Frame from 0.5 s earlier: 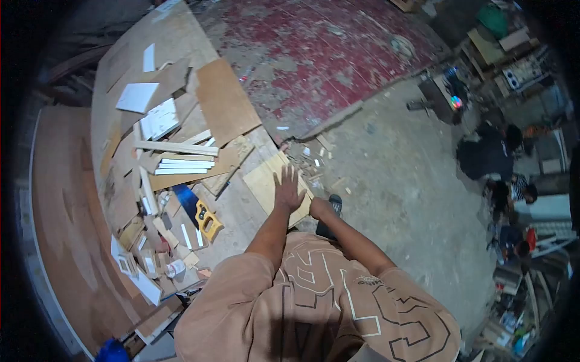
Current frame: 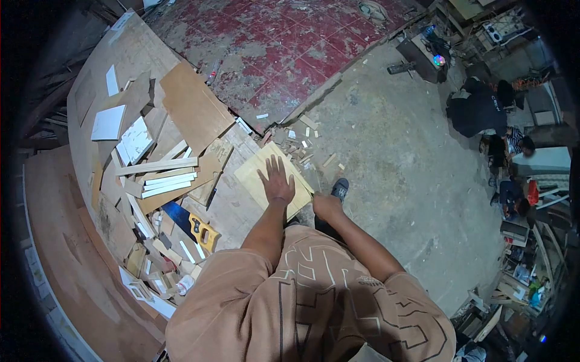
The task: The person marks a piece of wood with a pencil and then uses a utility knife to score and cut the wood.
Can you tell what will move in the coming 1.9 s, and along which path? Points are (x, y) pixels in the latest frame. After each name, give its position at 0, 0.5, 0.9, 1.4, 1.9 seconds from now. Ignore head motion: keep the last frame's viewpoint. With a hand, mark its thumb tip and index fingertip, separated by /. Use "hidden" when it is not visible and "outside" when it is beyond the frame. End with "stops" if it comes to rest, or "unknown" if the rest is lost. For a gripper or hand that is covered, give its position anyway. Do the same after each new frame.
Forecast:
right hand: (317, 200)/(318, 198) (321, 204)/(322, 203) (319, 204)/(321, 203) (328, 210)/(329, 210) (336, 217)/(336, 216)

